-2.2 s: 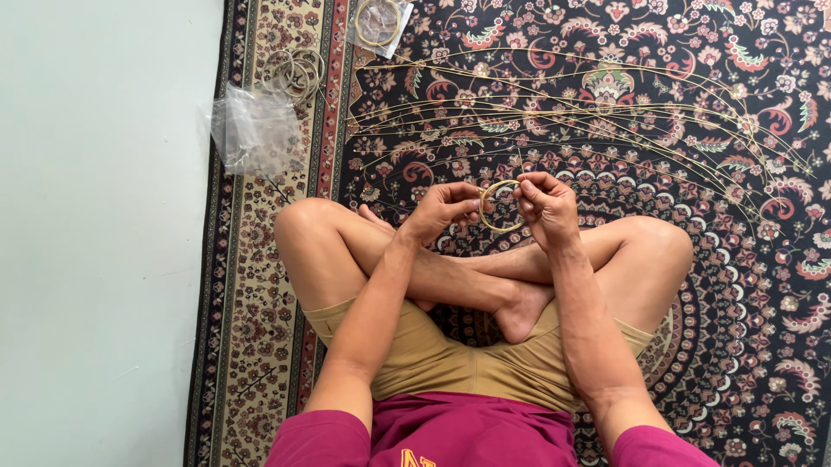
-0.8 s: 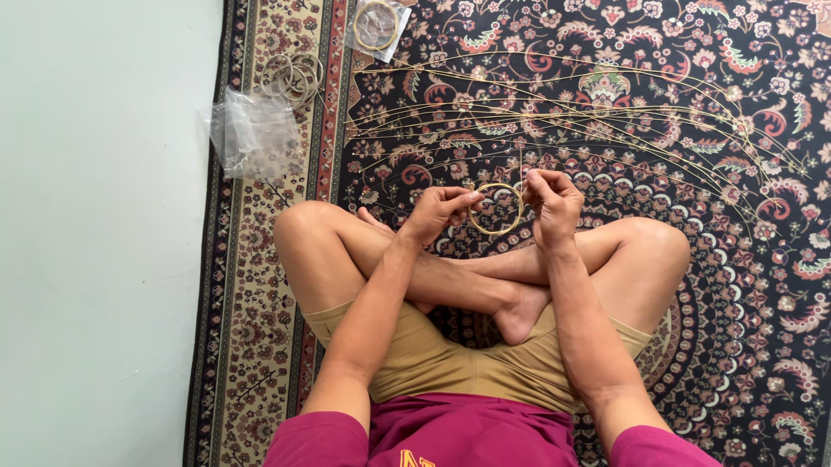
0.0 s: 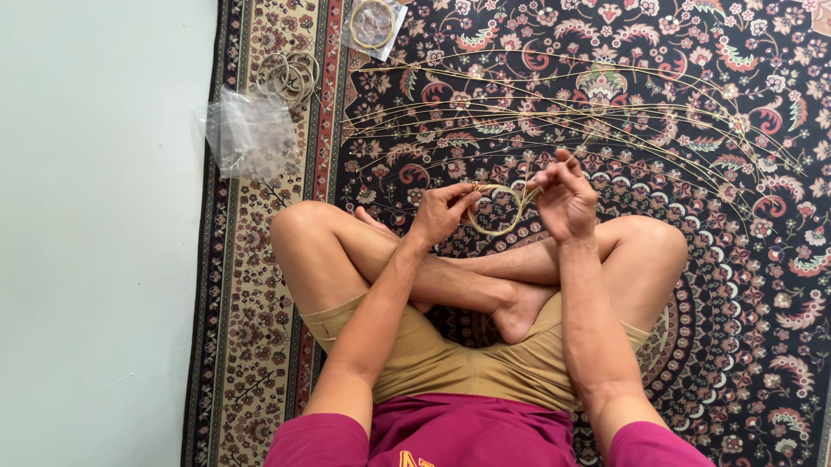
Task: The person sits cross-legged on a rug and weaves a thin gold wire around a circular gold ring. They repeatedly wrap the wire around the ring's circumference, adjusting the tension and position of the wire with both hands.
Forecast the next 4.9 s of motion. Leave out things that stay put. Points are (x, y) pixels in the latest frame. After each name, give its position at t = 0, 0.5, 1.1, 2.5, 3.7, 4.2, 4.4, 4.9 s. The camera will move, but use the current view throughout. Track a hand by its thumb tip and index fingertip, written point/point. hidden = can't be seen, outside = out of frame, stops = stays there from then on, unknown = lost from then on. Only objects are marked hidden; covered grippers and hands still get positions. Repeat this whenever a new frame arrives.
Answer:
coiled gold wire ring: (495, 209) (489, 202) (487, 186) (493, 206) (495, 202) (494, 203) (491, 203) (480, 198)
left hand: (477, 193)/(483, 189) (474, 185)/(476, 182) (465, 174)/(447, 148) (482, 194)/(482, 191) (485, 199)/(487, 194) (485, 197)/(485, 193) (482, 192)/(485, 193) (473, 184)/(479, 183)
right hand: (560, 164)/(559, 150) (548, 176)/(551, 140) (509, 186)/(510, 180) (508, 186)/(511, 175) (491, 198)/(493, 202) (498, 199)/(501, 205) (511, 196)/(512, 206) (512, 191)/(508, 174)

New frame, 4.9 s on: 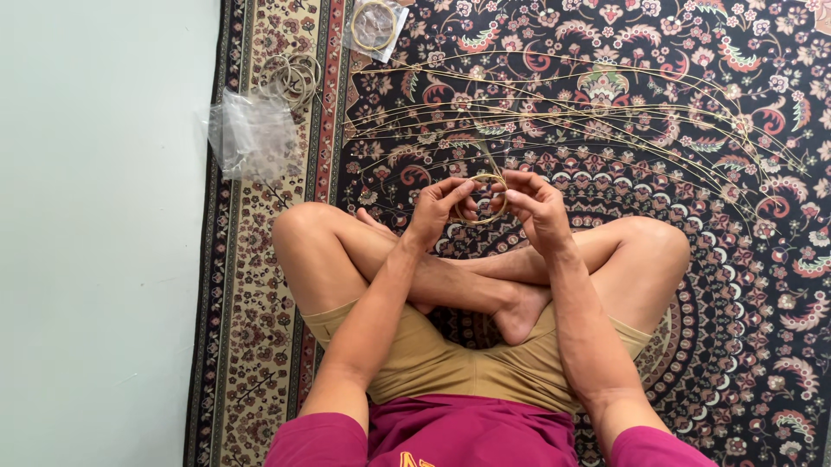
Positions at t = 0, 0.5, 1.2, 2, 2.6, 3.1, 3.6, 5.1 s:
coiled gold wire ring: (479, 198) (478, 197) (472, 195) (478, 181) (482, 175) (481, 179) (470, 181) (485, 191)
left hand: (471, 184)/(478, 183) (470, 183)/(475, 171) (474, 185)/(477, 176) (482, 188)/(482, 181) (482, 195)/(481, 187) (484, 199)/(484, 188) (486, 198)/(484, 193) (472, 179)/(467, 169)
right hand: (511, 191)/(507, 174) (502, 196)/(499, 183) (494, 205)/(492, 191) (491, 197)/(494, 188) (483, 196)/(482, 191) (484, 197)/(480, 196) (487, 196)/(482, 202) (507, 183)/(504, 176)

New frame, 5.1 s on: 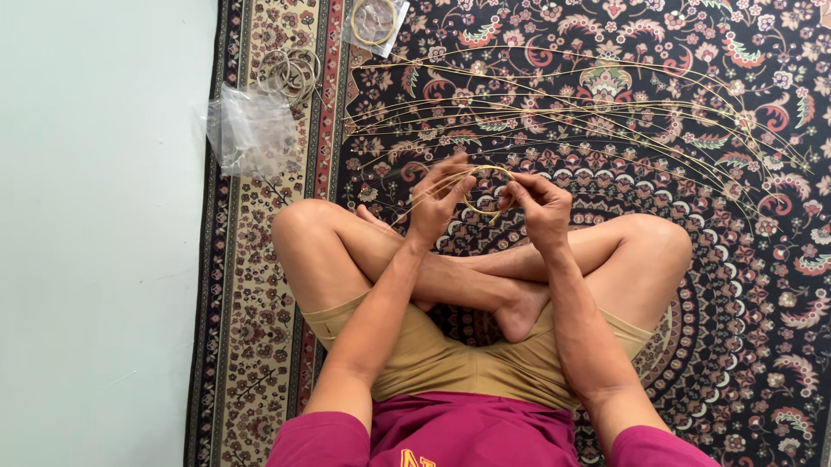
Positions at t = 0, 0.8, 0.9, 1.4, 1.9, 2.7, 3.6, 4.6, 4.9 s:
coiled gold wire ring: (488, 189) (487, 199) (488, 199) (504, 192) (531, 197) (504, 196) (491, 194) (477, 193) (479, 192)
left hand: (475, 177)/(470, 167) (477, 183)/(481, 176) (478, 183)/(482, 178) (482, 197)/(485, 174) (375, 137)/(407, 128) (485, 190)/(493, 188) (485, 184)/(485, 169) (464, 175)/(470, 169) (466, 175)/(473, 171)
right hand: (510, 181)/(507, 174) (505, 180)/(508, 179) (504, 180)/(507, 179) (519, 177)/(520, 174) (549, 171)/(549, 168) (525, 177)/(520, 167) (516, 190)/(517, 187) (497, 193)/(498, 181) (496, 195)/(512, 166)

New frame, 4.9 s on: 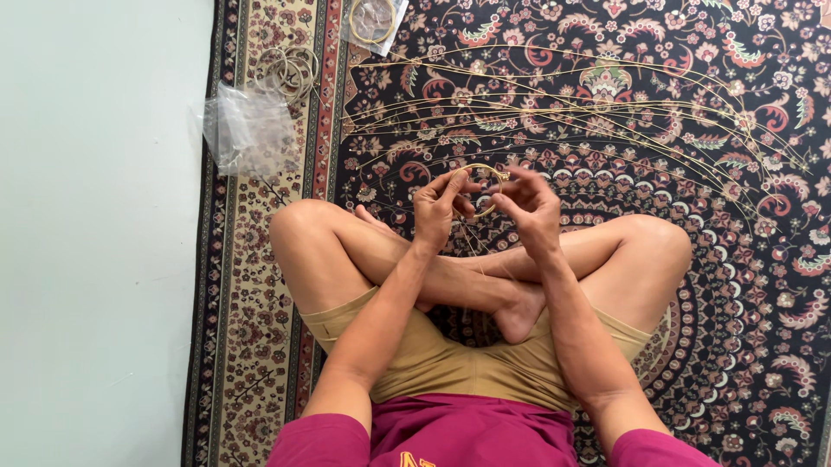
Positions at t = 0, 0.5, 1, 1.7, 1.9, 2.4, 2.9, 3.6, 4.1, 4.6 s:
coiled gold wire ring: (476, 191) (473, 197) (472, 196) (470, 199) (472, 201) (479, 202) (496, 204) (514, 191) (514, 191) (520, 186)
left hand: (463, 174)/(471, 169) (467, 171)/(466, 179) (485, 195)/(471, 167) (488, 198)/(472, 181) (490, 198)/(476, 182) (480, 186)/(472, 172) (478, 183)/(486, 175) (495, 214)/(498, 198) (491, 215)/(497, 201) (489, 209)/(493, 194)
right hand: (493, 194)/(510, 164) (478, 206)/(482, 201) (480, 208)/(483, 204) (492, 203)/(489, 198) (495, 200)/(490, 195) (502, 195)/(496, 190) (518, 186)/(511, 177) (539, 173)/(535, 169) (540, 172)/(534, 169) (548, 170)/(542, 168)

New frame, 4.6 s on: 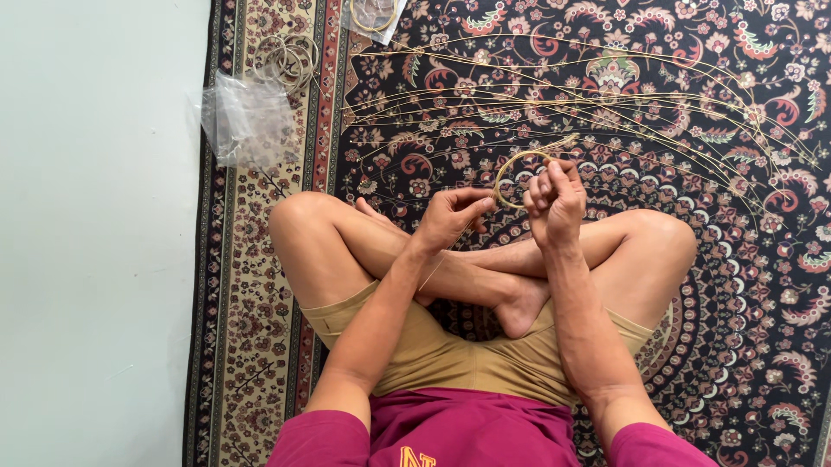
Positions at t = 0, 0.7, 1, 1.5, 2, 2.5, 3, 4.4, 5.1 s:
coiled gold wire ring: (523, 180) (523, 179) (522, 183) (506, 200) (504, 199) (506, 196) (473, 187) (473, 200) (487, 180)
left hand: (492, 203)/(496, 188) (491, 198)/(495, 197) (492, 196)/(492, 192) (490, 194)/(496, 182) (493, 194)/(499, 196) (497, 192)/(499, 187) (456, 164)/(461, 168) (467, 175)/(467, 169) (464, 178)/(470, 174)
right hand: (553, 164)/(547, 162) (553, 159)/(540, 160) (554, 160)/(541, 163) (527, 173)/(517, 171) (528, 177)/(519, 178) (514, 190)/(512, 182) (486, 212)/(488, 200) (503, 183)/(498, 184) (510, 178)/(514, 172)

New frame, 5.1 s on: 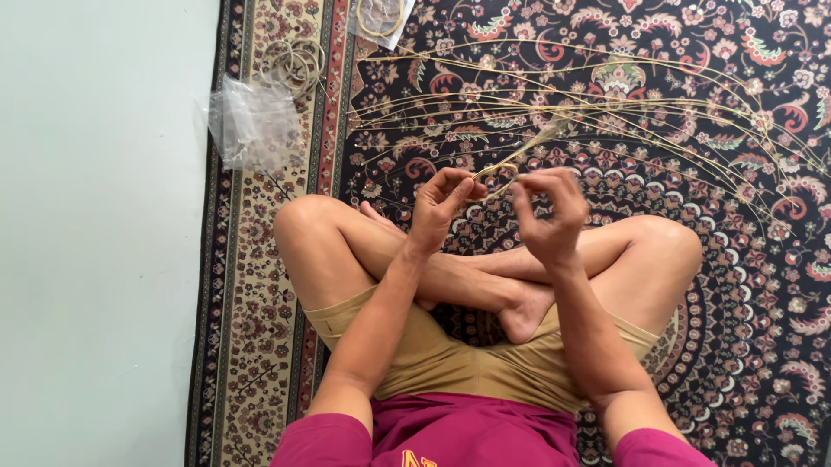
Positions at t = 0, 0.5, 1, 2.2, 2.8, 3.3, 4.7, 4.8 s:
coiled gold wire ring: (493, 183) (514, 180) (521, 182) (522, 183) (513, 181) stops
left hand: (470, 181)/(476, 177) (489, 192)/(490, 187) (497, 195)/(499, 185) (496, 196)/(498, 189) (493, 192)/(494, 188) (483, 186)/(485, 183) stops
right hand: (517, 182)/(521, 176) (502, 187)/(501, 186) (503, 185)/(504, 186) (506, 187)/(505, 193) (511, 178)/(504, 183) (497, 192)/(500, 207) (494, 181)/(492, 179) (493, 183)/(493, 183)

